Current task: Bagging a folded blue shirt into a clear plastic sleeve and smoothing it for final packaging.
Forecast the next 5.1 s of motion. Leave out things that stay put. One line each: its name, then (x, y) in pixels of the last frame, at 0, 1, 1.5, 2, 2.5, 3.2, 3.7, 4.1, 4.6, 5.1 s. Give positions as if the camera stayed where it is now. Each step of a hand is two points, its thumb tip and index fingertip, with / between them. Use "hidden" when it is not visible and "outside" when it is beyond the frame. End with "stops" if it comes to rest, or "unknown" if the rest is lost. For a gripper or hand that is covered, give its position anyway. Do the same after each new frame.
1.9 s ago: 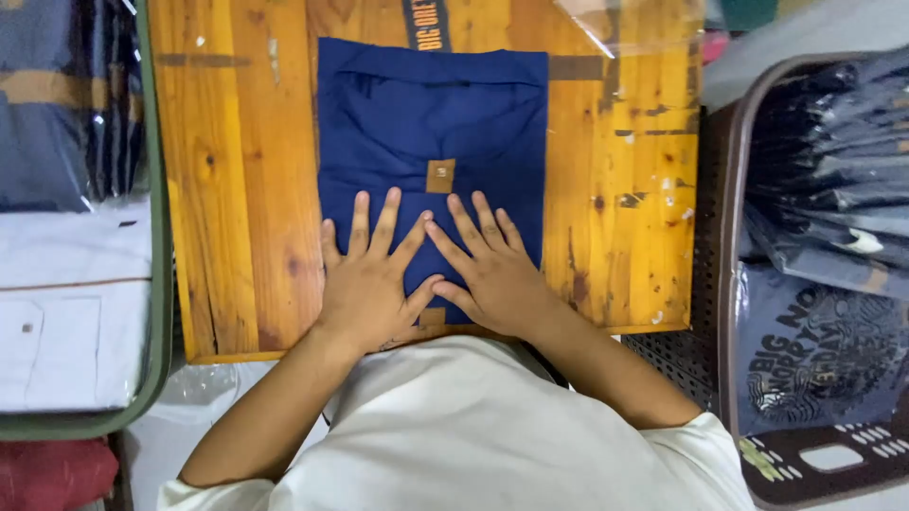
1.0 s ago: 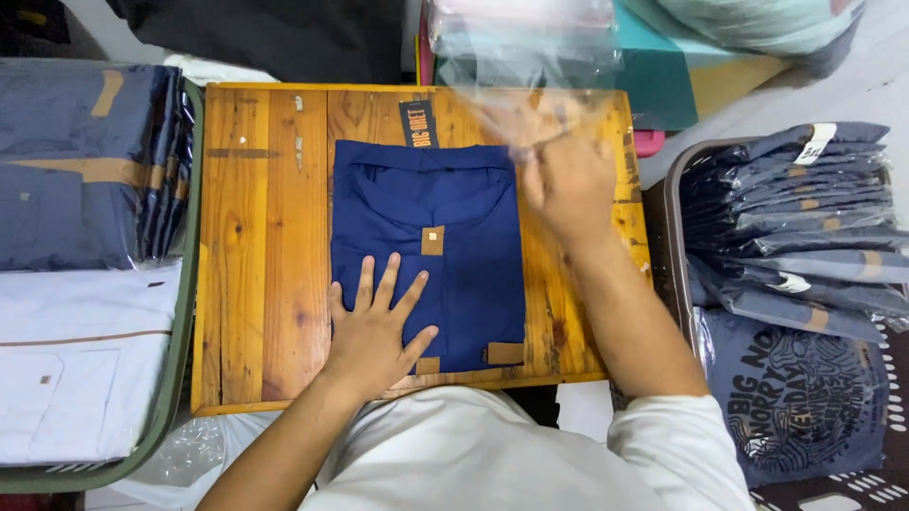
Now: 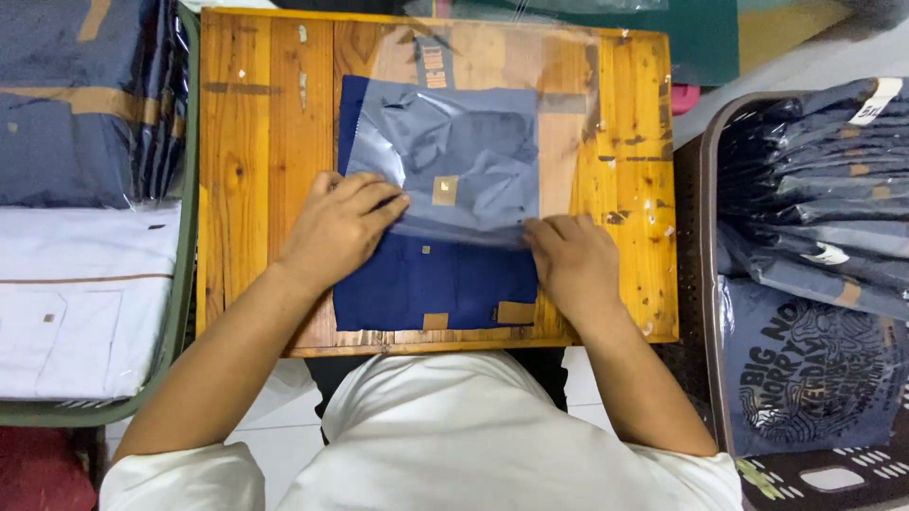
clear plastic sleeve: (476, 135) (437, 16) outside outside (438, 12) (427, 31) (428, 27) (429, 25) (446, 12) (488, 22)
black hang tag: (433, 64) (433, 64) (433, 64) (427, 64) (436, 165) stops
left hand: (394, 212)/(408, 203) (343, 52)/(358, 43) (360, 9)/outside outside (380, 46)/(386, 30) (353, 85)/(357, 69) (347, 77)/(354, 54) (341, 72)/(349, 55) (376, 58)/(385, 37) (415, 71)/(434, 38)
right hand: (532, 237)/(529, 226) (538, 60)/(532, 56) (520, 69)/(534, 54) (435, 58)/(433, 28) (467, 185)/(445, 168) (550, 102)/(575, 77) (499, 127)/(525, 124) (511, 93)/(520, 97) (471, 107)/(500, 54) (406, 121)/(437, 80)

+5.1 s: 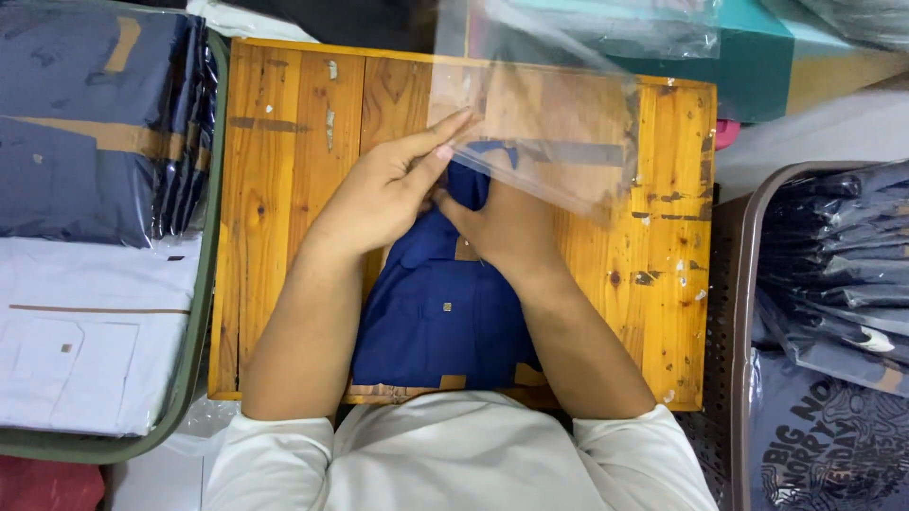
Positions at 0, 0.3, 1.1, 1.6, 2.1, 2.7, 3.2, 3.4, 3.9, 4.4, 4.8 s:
folded blue shirt: (454, 273) (453, 277) (448, 294) (445, 291) (445, 286) (445, 273) (451, 271) (449, 271) (442, 273) (448, 265) (449, 263)
clear plastic sleeve: (534, 121) (529, 106) (502, 107) (482, 131) (468, 142) (457, 138) (457, 153) (462, 147) (454, 155) (454, 146) (451, 147)
left hand: (449, 149)/(471, 111) (427, 122)/(434, 105) (419, 162)/(403, 176) (428, 210)/(428, 211) (426, 218)/(437, 199) (375, 187)/(399, 175) (415, 223)/(421, 219) (359, 170)/(333, 132) (376, 180)/(335, 122) (386, 186)/(374, 146) (388, 198)/(382, 162)
right hand: (434, 186)/(470, 142) (463, 192)/(473, 170) (461, 217)/(465, 192) (461, 207)/(470, 182) (433, 208)/(514, 133) (481, 236)/(466, 194) (393, 233)/(388, 175) (384, 232)/(387, 170) (382, 239)/(389, 174) (385, 249)/(398, 173) (571, 164)/(594, 145)

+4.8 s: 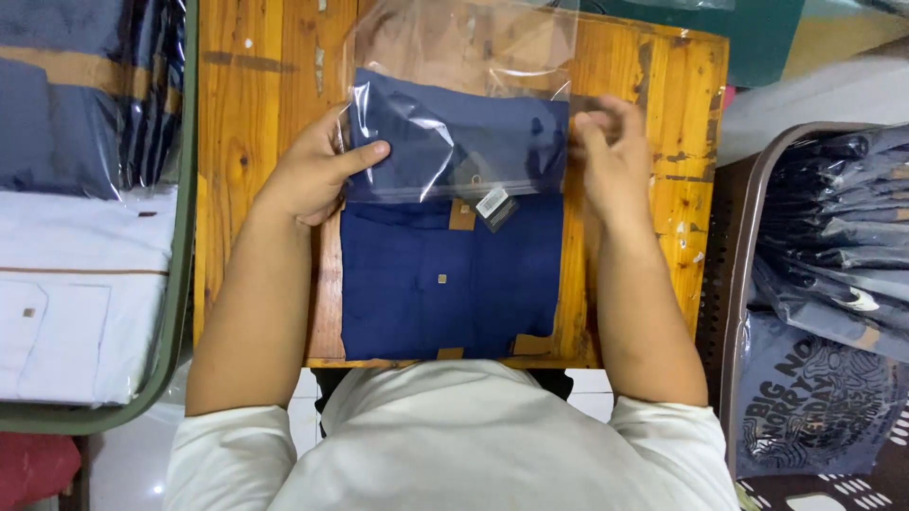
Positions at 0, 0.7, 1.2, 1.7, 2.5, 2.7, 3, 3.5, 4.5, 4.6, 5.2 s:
folded blue shirt: (453, 221) (454, 223) (456, 233) (457, 242) (453, 241) (458, 241) (458, 202) (456, 240) (459, 200) (462, 163) (467, 147)
clear plastic sleeve: (457, 94) (466, 109) (462, 124) (464, 139) (461, 168) (465, 162) (461, 129) (457, 167) (459, 157) (462, 125) (468, 112)
left hand: (389, 149)/(380, 109) (375, 110)/(383, 111) (390, 158)/(391, 141) (374, 189)/(378, 167) (378, 277)/(377, 218) (380, 260)/(377, 211) (384, 222)/(378, 191) (365, 290)/(363, 245) (380, 320)/(374, 240) (380, 274)/(360, 199) (398, 241)/(350, 173)
right hand: (581, 118)/(604, 99) (550, 134)/(553, 120) (542, 167)/(549, 136) (542, 199)/(544, 170) (544, 268)/(552, 214) (544, 256)/(552, 204) (545, 231)/(566, 173) (543, 283)/(549, 237) (519, 305)/(549, 234) (520, 269)/(558, 193) (532, 251)/(583, 200)

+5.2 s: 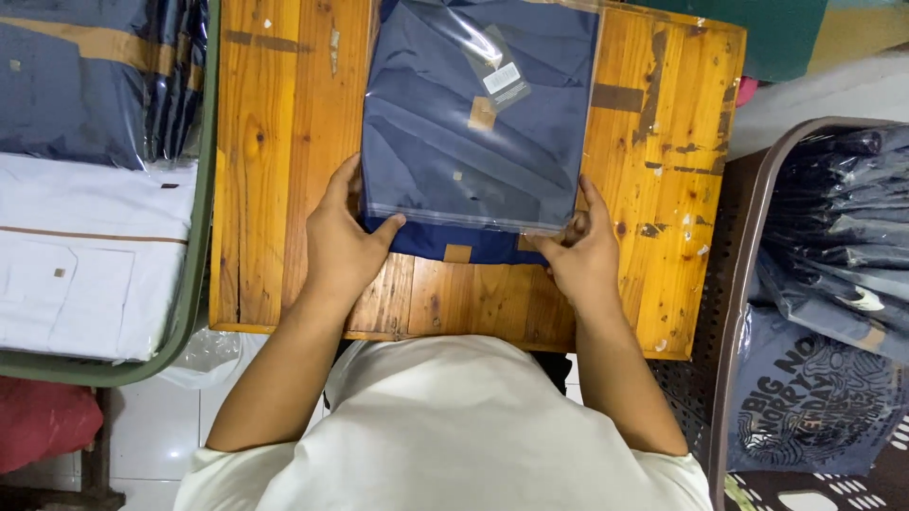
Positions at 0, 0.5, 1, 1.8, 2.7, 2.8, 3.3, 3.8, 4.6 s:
folded blue shirt: (476, 131) (476, 125) (477, 123) (480, 120) (470, 91) (469, 86) (474, 82) (471, 84) (462, 71)
clear plastic sleeve: (479, 97) (479, 94) (480, 96) (483, 94) (472, 80) (471, 78) (474, 79) (471, 84) (462, 76)
left hand: (405, 220)/(362, 153) (401, 255)/(356, 162) (368, 173)/(372, 172) (404, 167)/(370, 134) (393, 192)/(401, 141) (395, 190)/(396, 139) (419, 182)/(370, 129) (393, 205)/(374, 122) (467, 224)/(490, 179)
right hand: (536, 237)/(590, 189) (511, 266)/(586, 178) (446, 264)/(452, 226) (471, 248)/(450, 187) (469, 239)/(437, 156) (462, 212)/(434, 148) (490, 192)/(481, 123) (481, 176)/(454, 141) (499, 173)/(484, 120)

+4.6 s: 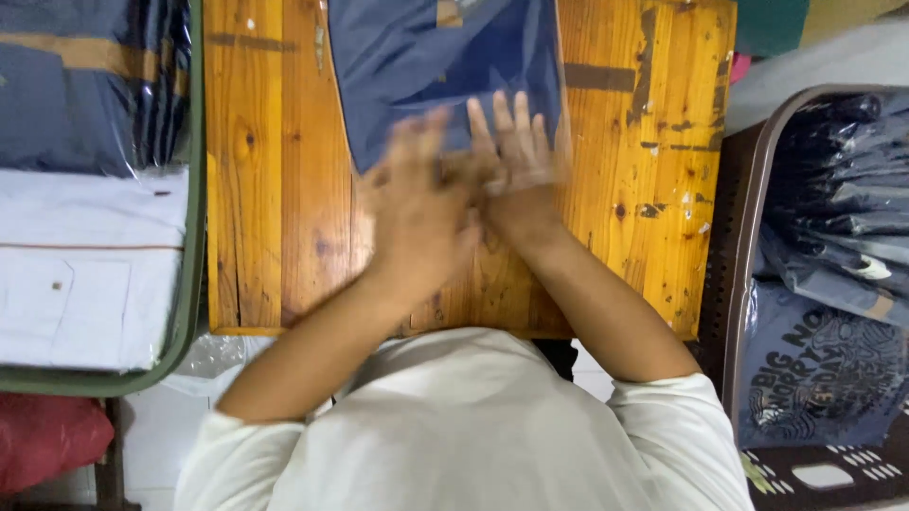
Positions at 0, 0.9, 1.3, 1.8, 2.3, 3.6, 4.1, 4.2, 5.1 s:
folded blue shirt: (449, 57) (441, 49) (462, 51) (474, 68) (479, 83) (475, 88) (475, 85) (477, 86) (506, 102)
clear plastic sleeve: (449, 62) (441, 55) (461, 61) (474, 79) (479, 92) (475, 99) (475, 96) (477, 97) (508, 116)
left hand: (463, 213)/(483, 165) (555, 135)/(537, 103) (555, 146)/(542, 101) (475, 220)/(485, 176) (457, 216)/(473, 173) (378, 190)/(379, 155) (384, 193)/(386, 161) (388, 190)/(389, 164) (393, 50)/(376, 49)
right hand: (492, 159)/(474, 106) (496, 156)/(502, 99) (499, 166)/(495, 106) (500, 195)/(505, 133) (524, 185)/(526, 143) (576, 203)/(572, 178) (571, 208)/(571, 179) (578, 201)/(575, 179) (587, 246)/(548, 239)

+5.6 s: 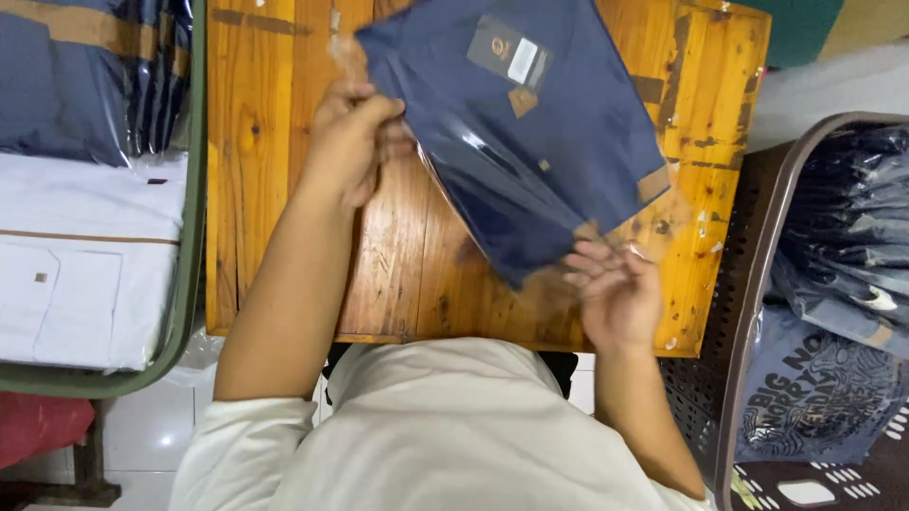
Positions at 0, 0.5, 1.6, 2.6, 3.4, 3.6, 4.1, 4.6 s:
folded blue shirt: (518, 131) (511, 151) (497, 165) (499, 180) (475, 177) (469, 172) (473, 171) (476, 174)
clear plastic sleeve: (523, 142) (514, 159) (505, 171) (507, 183) (492, 181) stops
left hand: (398, 105)/(378, 88) (358, 87)/(371, 87) (367, 178)/(365, 118) (508, 81)/(495, 47) (663, 146)/(642, 167) (670, 143)/(656, 164) (603, 147)/(615, 95) (572, 201)/(559, 106)
right hand: (625, 253)/(612, 251) (611, 284)/(606, 269) (706, 181)/(725, 155) (679, 177)/(651, 172) (592, 191)/(605, 167) (582, 191)/(579, 185) (604, 186)/(608, 173) (619, 143)/(610, 152)

